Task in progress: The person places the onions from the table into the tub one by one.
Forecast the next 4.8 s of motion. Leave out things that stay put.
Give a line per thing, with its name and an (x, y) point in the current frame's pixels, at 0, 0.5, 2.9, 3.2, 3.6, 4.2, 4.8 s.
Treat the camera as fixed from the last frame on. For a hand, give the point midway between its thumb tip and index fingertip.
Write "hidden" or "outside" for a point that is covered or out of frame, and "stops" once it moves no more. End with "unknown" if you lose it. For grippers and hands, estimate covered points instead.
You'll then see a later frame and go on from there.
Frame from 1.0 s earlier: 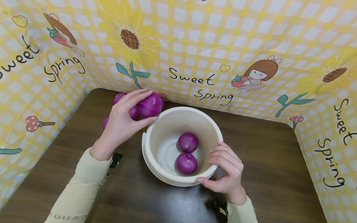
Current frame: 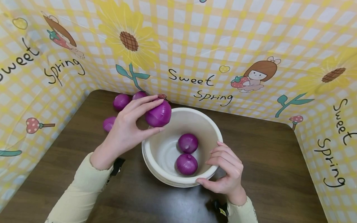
purple onion: (158, 113) (163, 119) (174, 158) (166, 153) stops
left hand: (157, 116) (162, 122) (174, 151) (174, 148) (172, 144) (168, 136) (160, 128)

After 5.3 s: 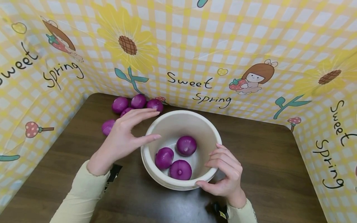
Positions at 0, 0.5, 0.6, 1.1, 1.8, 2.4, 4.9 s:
left hand: (153, 126) (142, 121) (139, 119) (128, 114) (117, 111) (111, 114) (109, 124)

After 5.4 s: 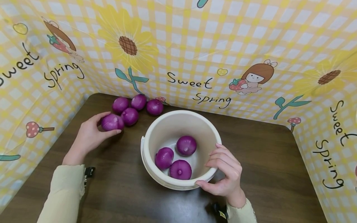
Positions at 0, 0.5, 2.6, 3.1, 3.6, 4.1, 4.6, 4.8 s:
purple onion: (112, 123) (115, 120) (131, 115) (135, 115) (140, 115) (144, 116) (152, 119) (156, 121)
left hand: (111, 121) (113, 118) (129, 114) (132, 114) (137, 116) (140, 118) (148, 122) (152, 124)

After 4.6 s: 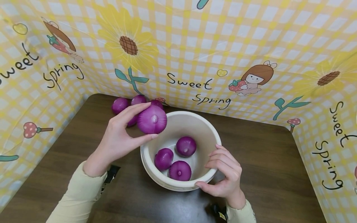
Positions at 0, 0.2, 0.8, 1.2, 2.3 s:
purple onion: (152, 120) (156, 122) (165, 127) (170, 131) (186, 146)
left hand: (147, 122) (151, 124) (161, 129) (167, 132) (183, 146)

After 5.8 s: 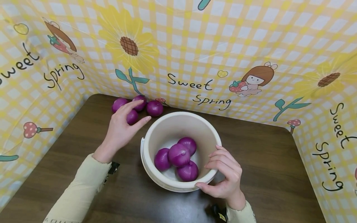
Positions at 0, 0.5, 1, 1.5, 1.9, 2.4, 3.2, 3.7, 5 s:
left hand: (141, 110) (136, 109) (133, 109) (130, 110) (129, 111) unknown

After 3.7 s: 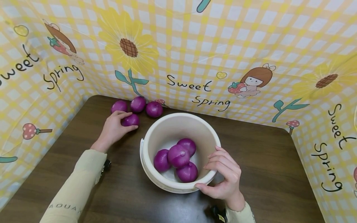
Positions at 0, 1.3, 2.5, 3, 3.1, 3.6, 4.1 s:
purple onion: (131, 120) (132, 122) (132, 120) (134, 119) (134, 119) (135, 118) (137, 116)

